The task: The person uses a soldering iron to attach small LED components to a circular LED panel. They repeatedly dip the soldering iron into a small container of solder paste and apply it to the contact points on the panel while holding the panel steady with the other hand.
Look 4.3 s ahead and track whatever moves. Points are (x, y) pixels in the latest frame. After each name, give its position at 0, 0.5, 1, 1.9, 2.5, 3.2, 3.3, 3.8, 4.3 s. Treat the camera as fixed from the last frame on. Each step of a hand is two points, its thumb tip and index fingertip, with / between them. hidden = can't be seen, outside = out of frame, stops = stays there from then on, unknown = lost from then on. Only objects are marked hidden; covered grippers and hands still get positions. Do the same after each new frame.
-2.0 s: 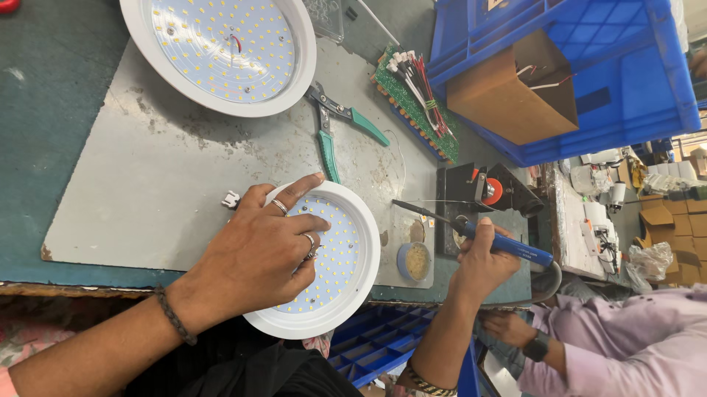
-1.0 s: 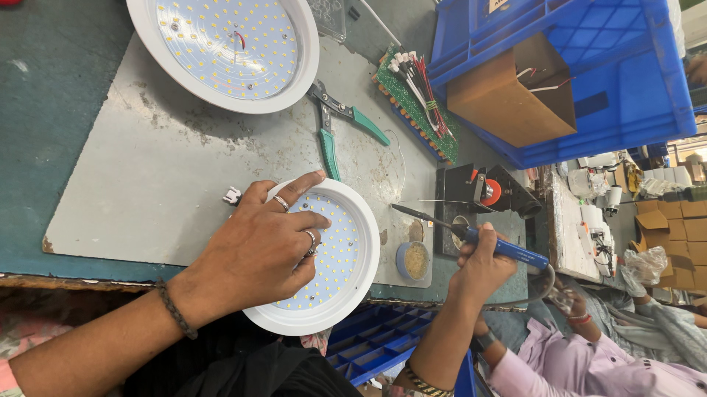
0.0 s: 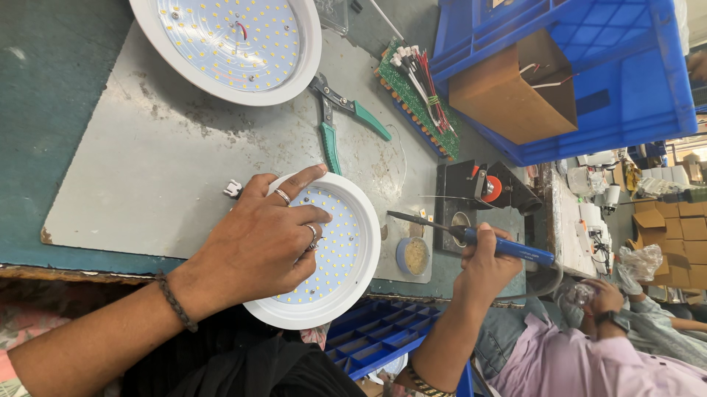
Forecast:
blue soldering iron: (475, 236) (478, 248) (471, 247) (467, 246) (478, 276) (465, 294) (456, 296) (438, 288) (436, 292)
right hand: (485, 227)/(480, 231) (490, 240)/(485, 242) (483, 237)/(478, 241) (482, 235)/(477, 241) (494, 267)/(481, 278) (488, 293)/(474, 294) (473, 292)/(465, 293) (450, 281)/(444, 281) (446, 284)/(444, 284)

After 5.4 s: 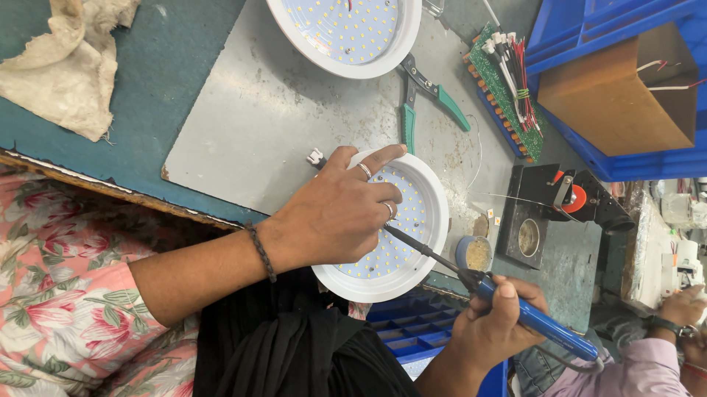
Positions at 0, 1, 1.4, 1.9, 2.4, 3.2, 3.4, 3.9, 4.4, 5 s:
blue soldering iron: (488, 291) (495, 308) (498, 302) (527, 295) (534, 300) (439, 203) (438, 210) (450, 217) (446, 215) (461, 231)
round white LED panel: (379, 227) (379, 225) (380, 225) (379, 222) (382, 178) (352, 196) (353, 202) (361, 201) (361, 195) (374, 192)
left hand: (368, 222)/(373, 217) (366, 221)/(374, 215) (366, 224)/(377, 215) (328, 281)/(327, 229) (359, 116)/(383, 72) (349, 199)/(371, 195) (348, 206)/(358, 200) (351, 216)/(359, 205) (363, 220)/(360, 209) (378, 206)/(372, 189)
right hand: (508, 287)/(499, 288) (517, 309)/(519, 313) (523, 298)/(513, 297) (560, 322)/(543, 304) (545, 337)/(553, 311) (400, 229)/(430, 209) (399, 237)/(432, 216) (402, 245)/(446, 221) (399, 241)/(441, 221) (406, 247)/(456, 235)

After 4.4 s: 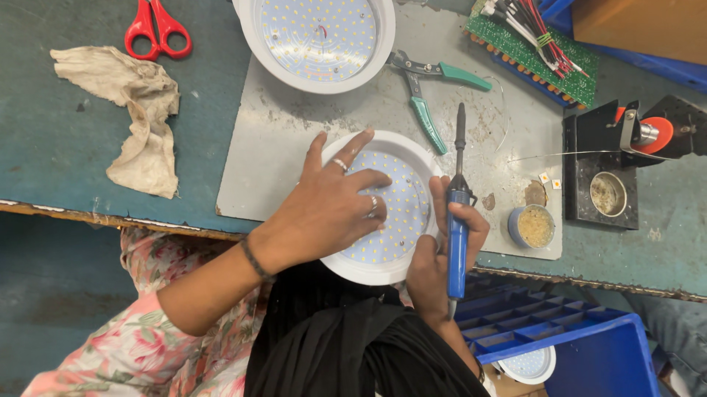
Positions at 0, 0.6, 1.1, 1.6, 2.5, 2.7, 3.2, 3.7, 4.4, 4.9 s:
blue soldering iron: (458, 203) (476, 214) (549, 243) (592, 244) (560, 223) (537, 229) (495, 232) (488, 229) (497, 232) (612, 259)
round white LED panel: (378, 207) (391, 201) (386, 208) (417, 210) (415, 213) (416, 215) (411, 218) stops
small blue solder paste container: (531, 227) (531, 227) (531, 227) (531, 225) (493, 229) (475, 235) (440, 239) (434, 237) (440, 238) (544, 242)
left hand: (377, 228)/(374, 219) (390, 212)/(383, 199) (375, 211)/(369, 211) (409, 216)/(400, 209) (396, 214)/(395, 214) (400, 217)/(399, 213) stops
right hand: (426, 239)/(450, 211) (432, 244)/(468, 219) (474, 242)/(533, 240) (511, 234)/(577, 239) (470, 251)/(547, 238) (455, 260)/(532, 235) (427, 262)/(471, 243) (423, 260)/(464, 242) (428, 259)/(472, 243) (519, 256)/(592, 261)

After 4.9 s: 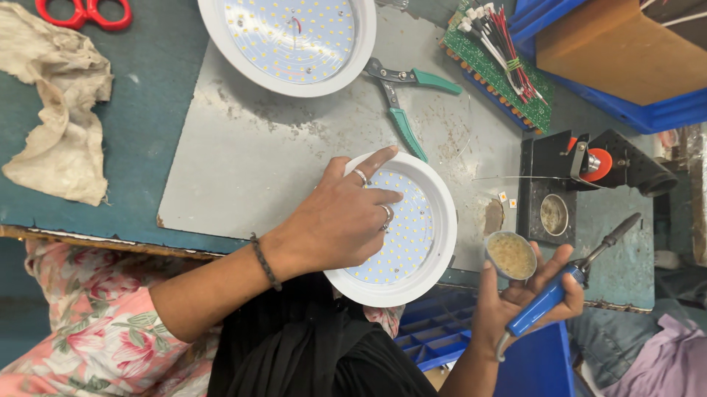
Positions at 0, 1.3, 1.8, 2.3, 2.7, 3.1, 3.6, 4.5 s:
blue soldering iron: (570, 276) (502, 277) (483, 271) (490, 272) (542, 307) (567, 284) (553, 273) (559, 252)
round white LED panel: (387, 229) (404, 223) (394, 225) (374, 227) (371, 234) stops
left hand: (374, 230)/(376, 221) (393, 229)/(393, 220) (391, 237)/(386, 227) (361, 233)/(358, 229) (369, 238)/(367, 233) (364, 236)/(362, 232) stops
right hand: (484, 266)/(554, 278) (469, 288)/(496, 273) (442, 287)/(478, 276) (456, 291)/(484, 280) (543, 318)/(551, 301) (580, 286)/(571, 272) (559, 261)/(555, 264) (559, 235)/(555, 242)

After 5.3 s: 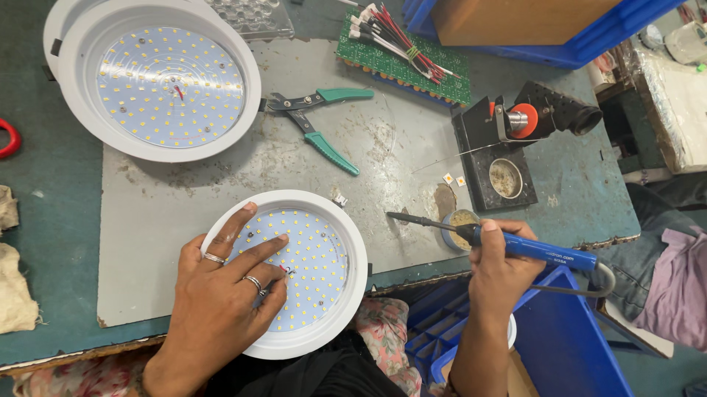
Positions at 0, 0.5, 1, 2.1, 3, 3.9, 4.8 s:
blue soldering iron: (490, 238) (486, 235) (485, 235) (441, 260) (435, 265) (436, 271) (420, 315)
left hand: (281, 279)/(277, 273) (279, 281)/(274, 278) (279, 284)/(273, 282) (285, 293)/(281, 283) (285, 288)/(285, 276) (284, 288)/(285, 274) (278, 285)/(273, 280)
right hand: (488, 223)/(487, 228) (484, 220)/(483, 224) (484, 220)/(481, 225) (455, 249)/(447, 260) (439, 251)/(440, 257) (438, 261)/(441, 259) (406, 320)/(415, 314)

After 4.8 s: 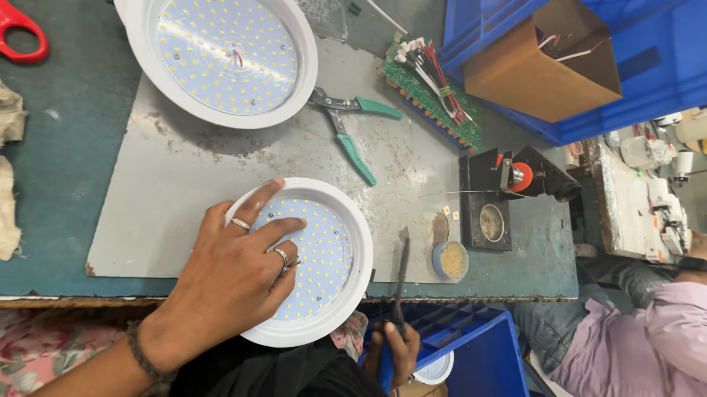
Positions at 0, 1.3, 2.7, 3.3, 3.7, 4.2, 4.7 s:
blue soldering iron: (394, 329) (432, 301) (438, 275) (448, 263) (467, 274) (482, 288) (471, 270)
round white LED panel: (295, 261) (305, 259) (301, 258) (301, 257) (299, 259) (302, 271) outside
left hand: (291, 267)/(284, 260) (294, 266)/(297, 254) (289, 264)/(292, 255) (290, 263)/(290, 258) (283, 265)/(287, 257) (272, 240)/(276, 199) outside
right hand: (379, 331)/(391, 327) (445, 293)/(440, 290) (452, 266)/(441, 272) (464, 251)/(450, 261) (489, 260)/(471, 269) (510, 288)/(494, 287) (494, 271)/(480, 266)

